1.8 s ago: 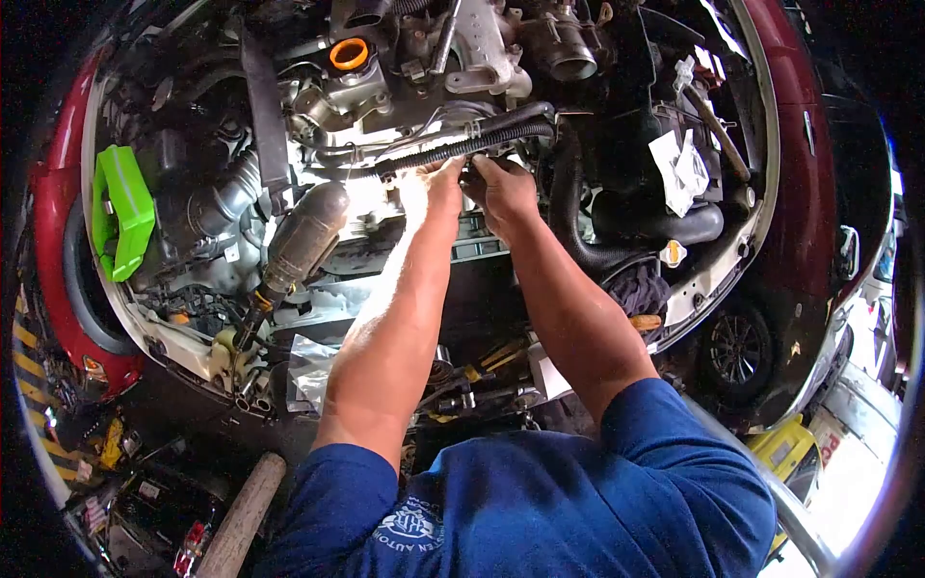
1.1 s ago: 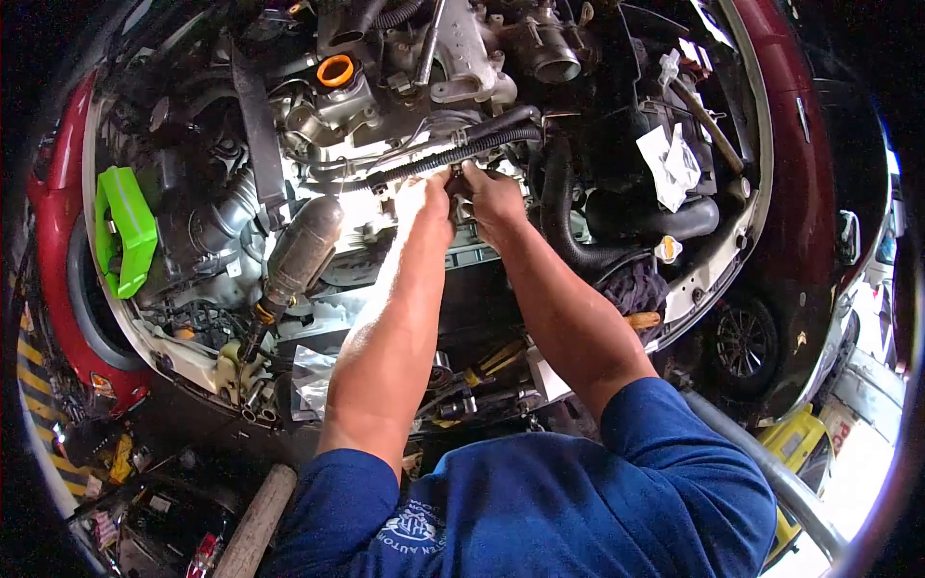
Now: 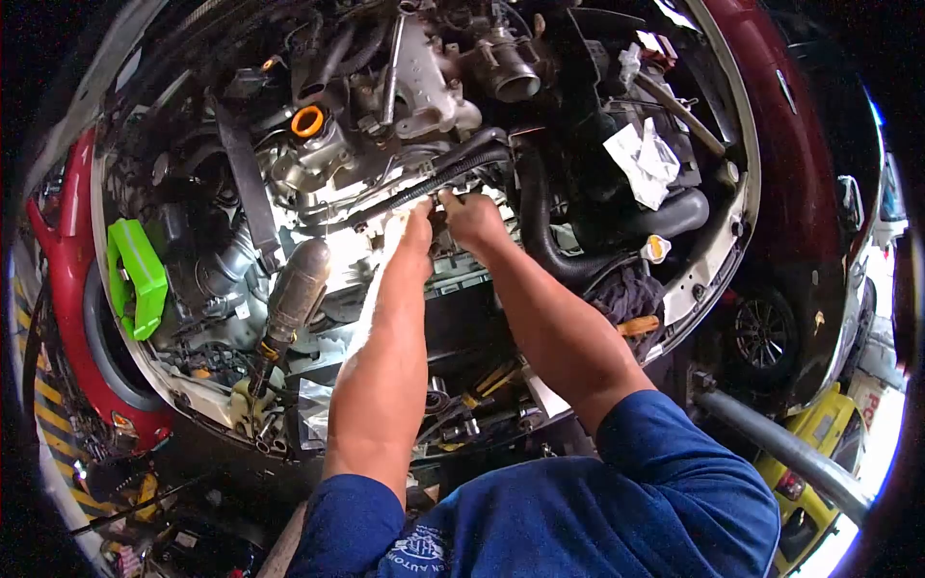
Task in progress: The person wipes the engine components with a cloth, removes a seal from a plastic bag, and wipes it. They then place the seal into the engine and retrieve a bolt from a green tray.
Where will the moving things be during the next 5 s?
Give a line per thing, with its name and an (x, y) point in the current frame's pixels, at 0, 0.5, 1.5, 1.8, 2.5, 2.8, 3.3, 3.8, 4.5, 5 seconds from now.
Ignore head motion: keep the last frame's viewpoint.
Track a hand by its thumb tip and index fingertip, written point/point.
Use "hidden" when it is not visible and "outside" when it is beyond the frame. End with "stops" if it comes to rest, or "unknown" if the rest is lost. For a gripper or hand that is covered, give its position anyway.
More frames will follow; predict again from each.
left hand: (426, 196)/(442, 201) (427, 197)/(438, 199) (433, 198)/(440, 197) (435, 200)/(441, 199) (436, 203)/(433, 197) (431, 196)/(426, 192) (422, 210)/(420, 213) (419, 202)/(419, 208) (424, 212)/(419, 204) (400, 318)/(383, 300)
right hand: (442, 194)/(453, 215) (442, 192)/(449, 209) (442, 194)/(442, 213) (441, 196)/(439, 215) (444, 200)/(437, 213) (442, 198)/(435, 210) (441, 193)/(439, 210) (426, 200)/(440, 208) (430, 197)/(450, 206) (591, 261)/(594, 243)

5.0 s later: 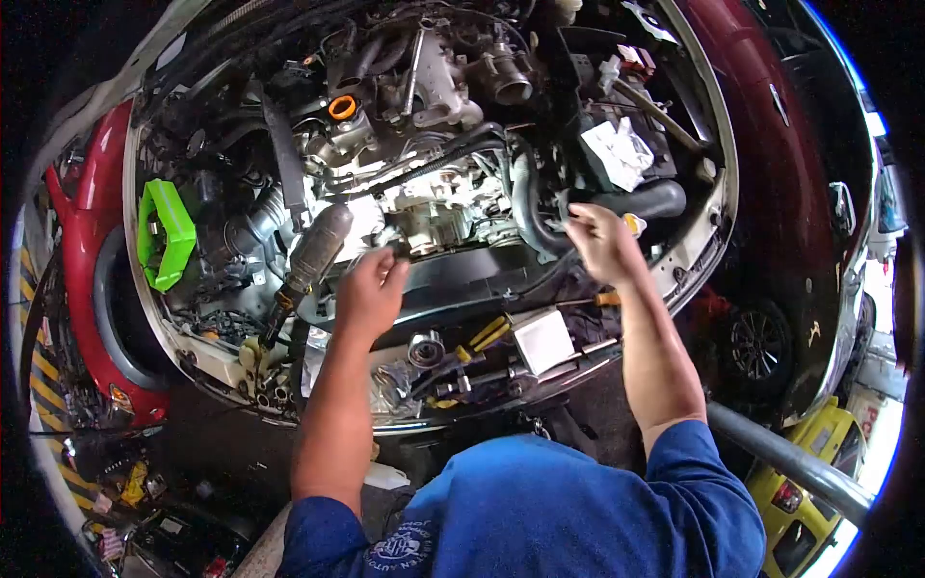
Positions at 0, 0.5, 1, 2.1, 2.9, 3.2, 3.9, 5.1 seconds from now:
left hand: (407, 264)/(393, 252) (560, 322)/(549, 293) (583, 293)/(577, 289) (184, 373)/(182, 379) (203, 345)/(181, 356) stops
right hand: (568, 223)/(572, 212) (625, 288)/(633, 262) (606, 296)/(609, 285) (342, 331)/(342, 298) (150, 246)/(145, 229) (152, 237)/(148, 218) (158, 223)/(157, 222) (157, 225)/(155, 223)

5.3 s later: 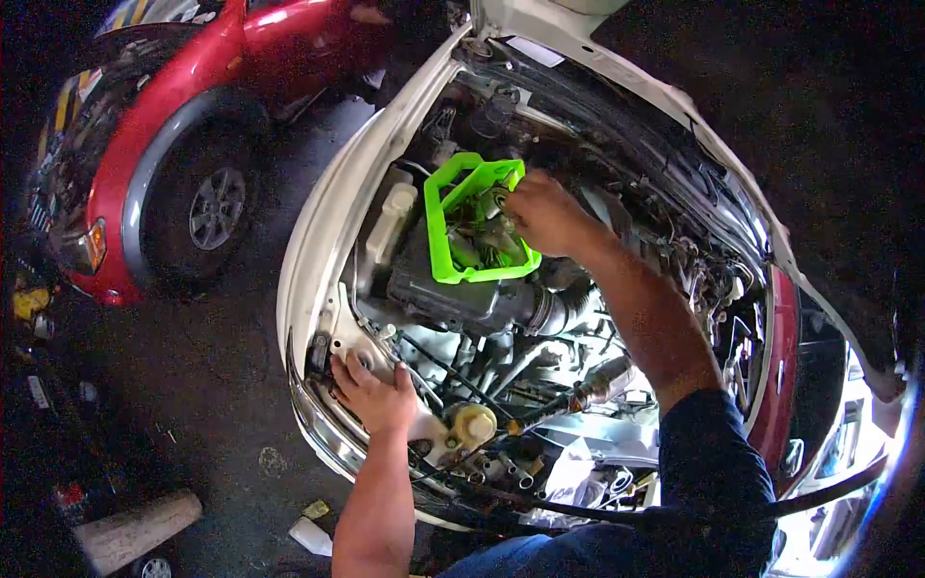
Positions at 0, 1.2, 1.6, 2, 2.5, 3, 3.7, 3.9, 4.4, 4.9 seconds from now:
metal tensioner pulley with bracket: (496, 202) (605, 258) (605, 254) (624, 265) (628, 269) (619, 243) (495, 220) (495, 223) hidden hidden
small metal bolt: hidden hidden hidden hidden hidden (510, 194) (393, 353) (395, 355) (380, 338) (329, 436)
left hand: (402, 367)/(349, 350) (508, 221)/(501, 214) (502, 229)/(492, 225) (498, 224)/(489, 220) (506, 233)/(499, 226) (508, 207)/(512, 197) (397, 353)/(391, 346) (398, 352)/(391, 344) (379, 337)/(373, 331) (335, 435)/(321, 414)
right hand: (522, 223)/(518, 218) (619, 232)/(618, 217) (630, 242)/(630, 229) (640, 247)/(638, 236) (645, 250)/(644, 239) (632, 235)/(631, 222) (511, 215)/(500, 204) (507, 218)/(496, 203) (515, 251)/(504, 228) (746, 432)/(750, 426)

